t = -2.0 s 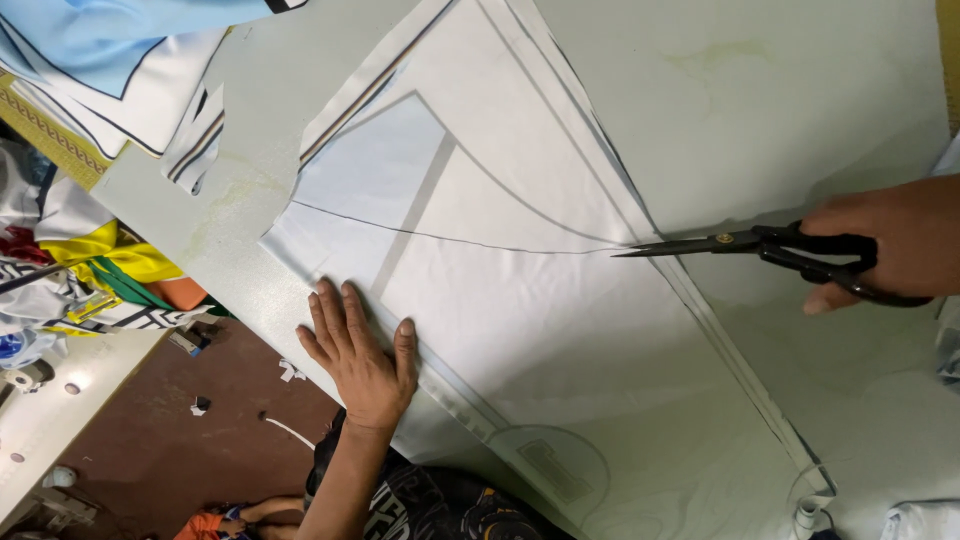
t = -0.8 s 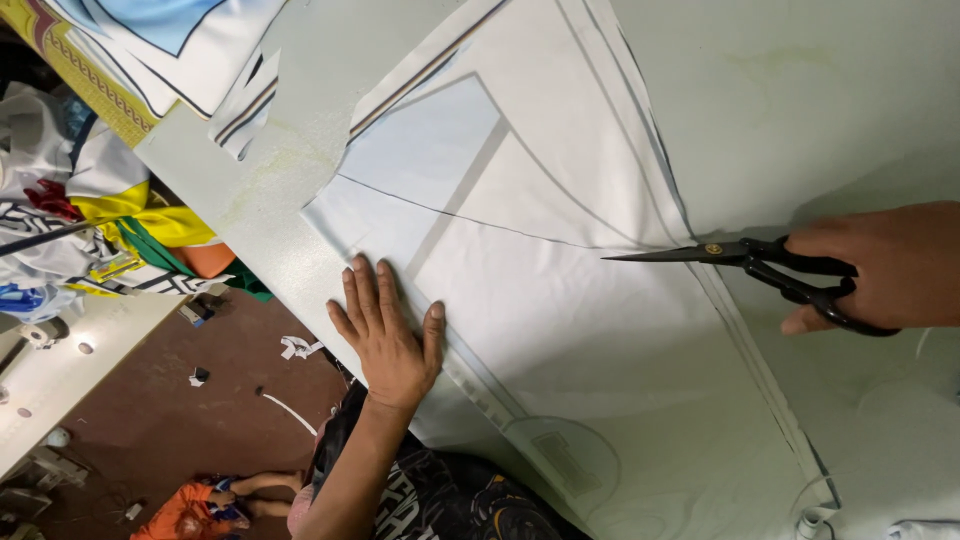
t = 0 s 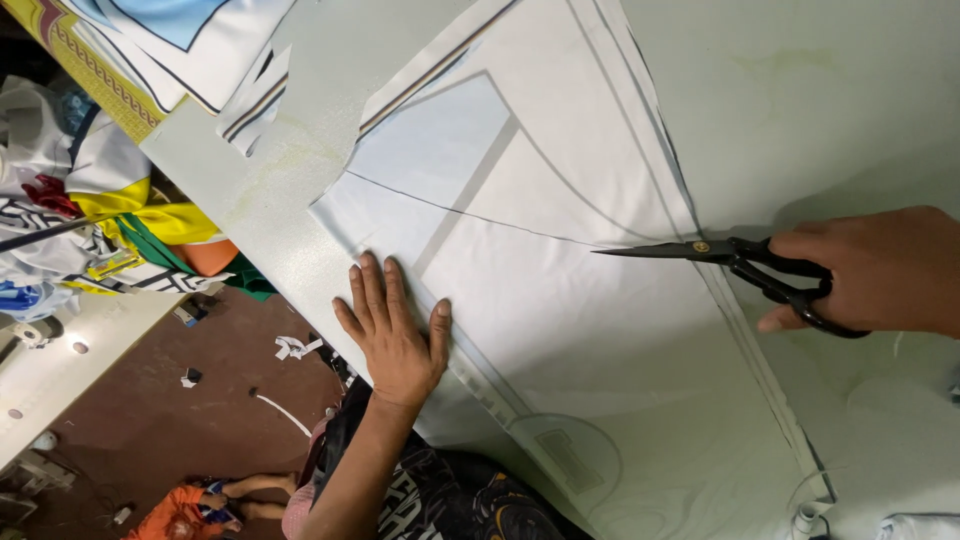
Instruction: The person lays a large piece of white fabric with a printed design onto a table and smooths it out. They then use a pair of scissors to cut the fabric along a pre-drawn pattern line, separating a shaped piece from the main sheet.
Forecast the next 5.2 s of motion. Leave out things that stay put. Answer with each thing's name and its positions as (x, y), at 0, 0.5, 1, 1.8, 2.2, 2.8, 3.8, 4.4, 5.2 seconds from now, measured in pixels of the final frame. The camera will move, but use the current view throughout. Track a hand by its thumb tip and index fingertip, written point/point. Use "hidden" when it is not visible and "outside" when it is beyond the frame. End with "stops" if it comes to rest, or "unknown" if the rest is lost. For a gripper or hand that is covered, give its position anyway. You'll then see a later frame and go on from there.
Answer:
black tailor's scissors: (732, 255) (729, 259) (711, 259) (699, 263) (691, 261) (674, 263) (634, 251) (625, 253) (602, 242)
right hand: (761, 326)/(802, 278) (756, 331)/(798, 282) (736, 333)/(785, 288) (720, 336)/(764, 295) (711, 337)/(758, 293) (692, 339)/(729, 295) (651, 330)/(694, 283) (643, 329)/(689, 289) (619, 322)/(665, 272)

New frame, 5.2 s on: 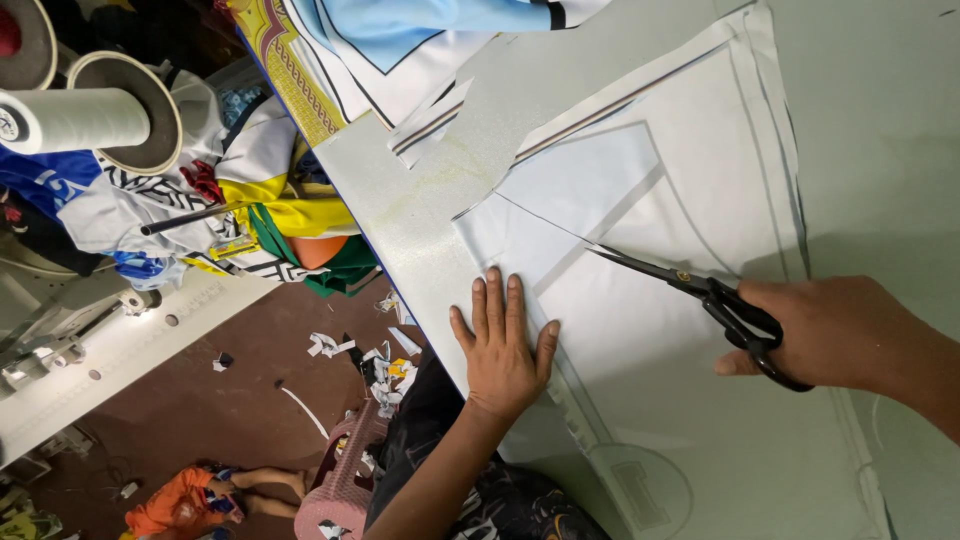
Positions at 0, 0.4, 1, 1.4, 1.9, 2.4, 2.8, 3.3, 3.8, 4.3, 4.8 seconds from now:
black tailor's scissors: (705, 289) (688, 283) (665, 279) (666, 281) (644, 268) (626, 257) (616, 254) (601, 249) (672, 217) (792, 308) (715, 510)
large white printed fabric panel: (693, 413) (693, 413) (693, 413) (693, 413) (693, 413) (693, 413) (693, 413) (693, 413) (693, 413) (693, 413) (700, 439)
white and pale blue fabric corner offcut: (679, 165) (679, 165) (679, 165) (679, 165) (679, 165) (679, 165) (679, 165) (679, 165) (718, 134) (837, 172) (837, 172)
left hand: (556, 327)/(512, 279) (556, 327)/(512, 279) (558, 327)/(515, 278) (559, 327)/(516, 278) (559, 326)/(516, 278) (559, 326)/(516, 278) (558, 326)/(515, 277) (558, 327)/(515, 278) (557, 326)/(515, 276) (543, 344)/(495, 288) (674, 442)/(692, 391)
right hand: (720, 368)/(768, 325) (701, 352)/(752, 322) (679, 348)/(721, 320) (684, 355)/(727, 325) (657, 331)/(710, 313) (633, 329)/(690, 301) (620, 333)/(674, 295) (603, 325)/(662, 294) (654, 268)/(689, 276) (765, 357)/(781, 373) outside

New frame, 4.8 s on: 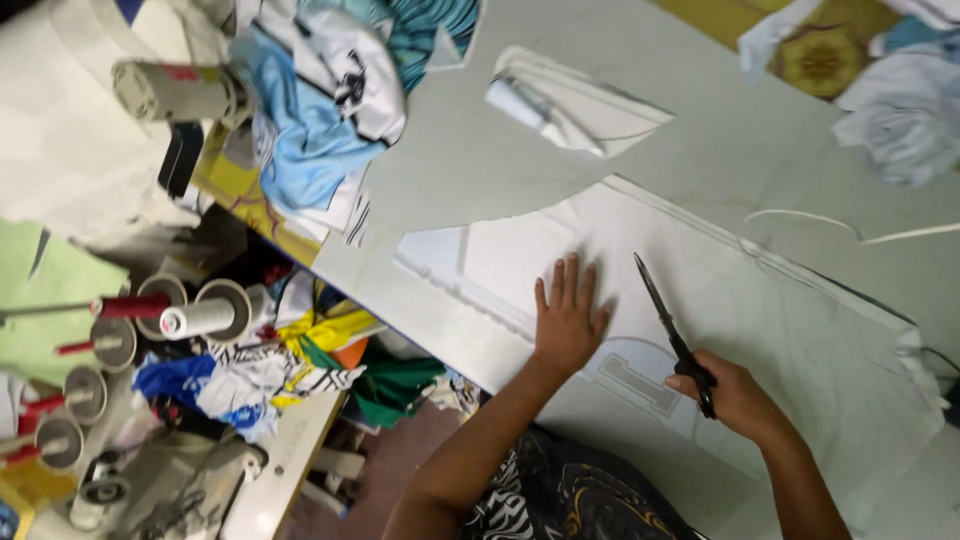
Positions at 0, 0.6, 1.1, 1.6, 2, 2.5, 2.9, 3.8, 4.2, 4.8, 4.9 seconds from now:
black tailor's scissors: (675, 339) (764, 364) (744, 399) (728, 423) (740, 445) (815, 456) (829, 523) (816, 481) (809, 473) (798, 455) (796, 449)
large white printed fabric panel: (660, 315) (676, 328) (607, 314) (597, 310) (602, 299) (636, 321) (569, 297) (588, 301) stops
left hand: (606, 307)/(588, 266) (689, 340)/(668, 290) (521, 250)/(486, 213) (365, 227)/(355, 224) (390, 226)/(391, 235) (602, 311)/(561, 281) (555, 286)/(520, 249) (731, 415)/(696, 358) stops
right hand: (669, 377)/(683, 387) (742, 394)/(756, 407) (728, 433)/(747, 446) (705, 454)/(725, 471) (718, 481)/(735, 489) (801, 498)/(833, 514) outside (817, 532)/(849, 528) (808, 515)/(841, 519) (795, 499)/(832, 497) (792, 495)/(831, 491)

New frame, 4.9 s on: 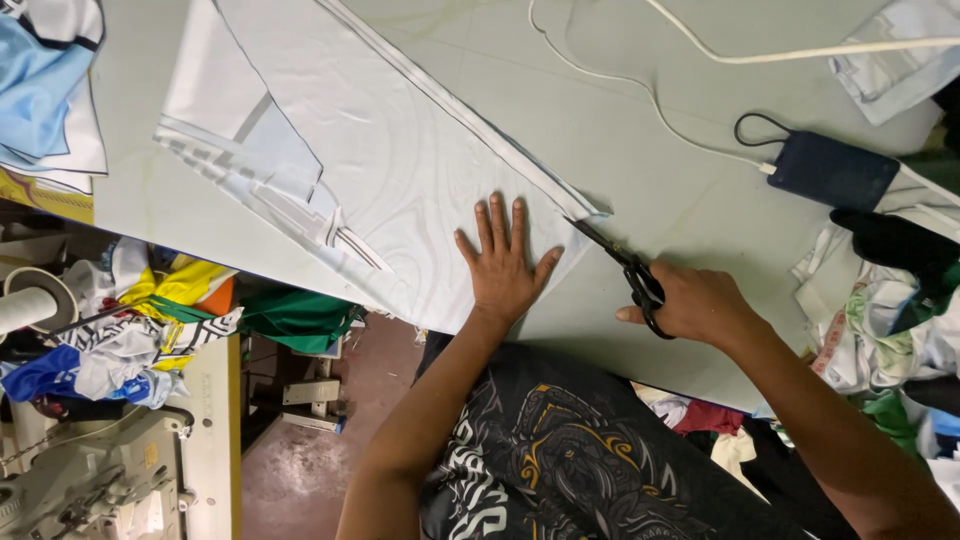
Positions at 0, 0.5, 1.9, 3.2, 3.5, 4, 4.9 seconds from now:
black tailor's scissors: (626, 266) (627, 269) (594, 237) (549, 200) (546, 199) (534, 188) (501, 162)
right hand: (620, 311)/(664, 296) (621, 310)/(660, 302) (586, 284)/(630, 273) (550, 246)/(585, 234) (540, 241)/(582, 236) (562, 225)/(565, 222) (533, 199)/(534, 195)

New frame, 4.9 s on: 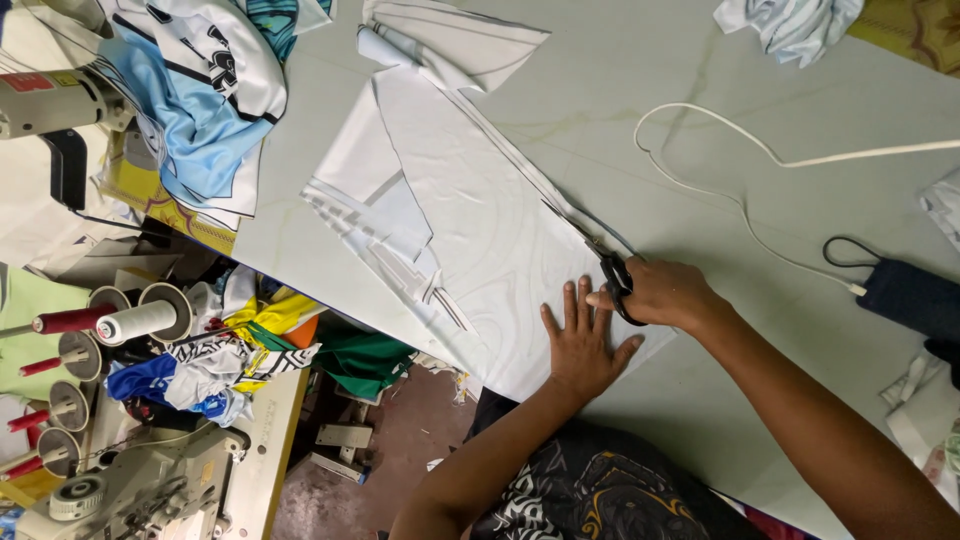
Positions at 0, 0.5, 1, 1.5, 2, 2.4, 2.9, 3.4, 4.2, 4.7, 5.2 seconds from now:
black tailor's scissors: (602, 255) (584, 240) (570, 226) (558, 217) (547, 204) (544, 197) (539, 195) (530, 180) (534, 212) (519, 198) (511, 189)
large white printed fabric panel: (497, 245) (497, 245) (497, 245) (497, 245) (497, 245) (497, 245) (497, 245) (497, 245) (495, 275) (496, 268) (490, 261)
left hand: (640, 340)/(605, 289) (641, 340)/(606, 289) (642, 340)/(606, 287) (640, 341)/(606, 290) (640, 338)/(604, 284) (640, 340)/(604, 284) (639, 338)/(603, 284) (608, 327)/(589, 278) (455, 266)/(415, 244) (422, 157)/(392, 138) (425, 151)/(392, 135)
right hand: (630, 292)/(627, 287) (599, 279)/(608, 265) (546, 270)/(595, 257) (533, 260)/(584, 250) (527, 242)/(569, 240) (527, 231)/(566, 234) (521, 232)/(562, 229) (516, 212)/(555, 220) (525, 252)/(570, 247) (503, 240)/(558, 235) (490, 231)/(546, 222)

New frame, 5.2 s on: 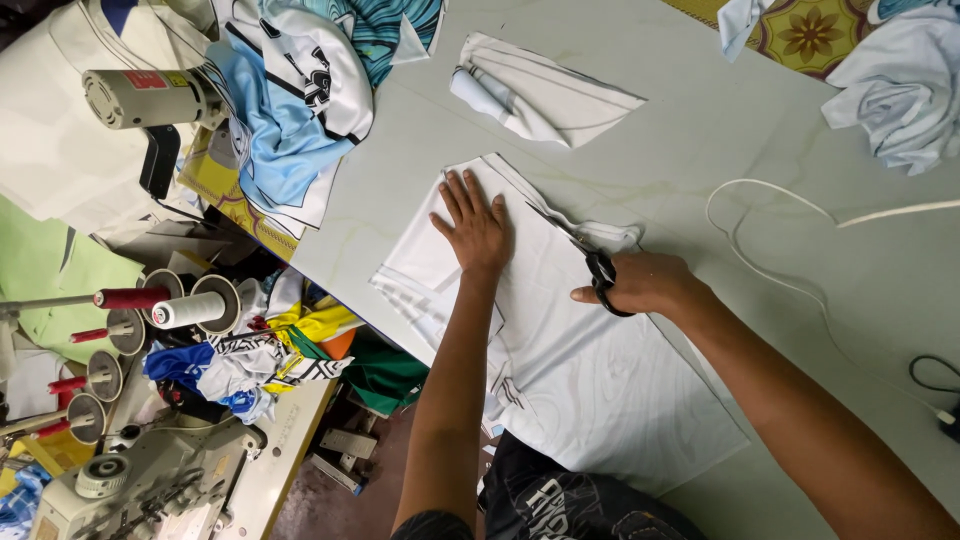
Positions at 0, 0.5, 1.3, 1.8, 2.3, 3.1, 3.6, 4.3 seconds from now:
black tailor's scissors: (586, 252) (585, 250) (565, 232) (554, 225) (546, 218) (545, 221) (525, 198) (791, 396)
left hand: (498, 195)/(468, 173) (499, 194)/(468, 173) (499, 195)/(468, 173) (499, 194)/(468, 172) (499, 194)/(468, 172) (500, 194)/(469, 172) (500, 193)/(469, 172) (604, 244)/(575, 204)
right hand: (561, 292)/(615, 288) (566, 288)/(617, 285) (545, 272)/(596, 270) (533, 263)/(585, 264) (527, 254)/(575, 256) (525, 258)/(571, 259) (538, 233)/(556, 234) (792, 459)/(805, 434)

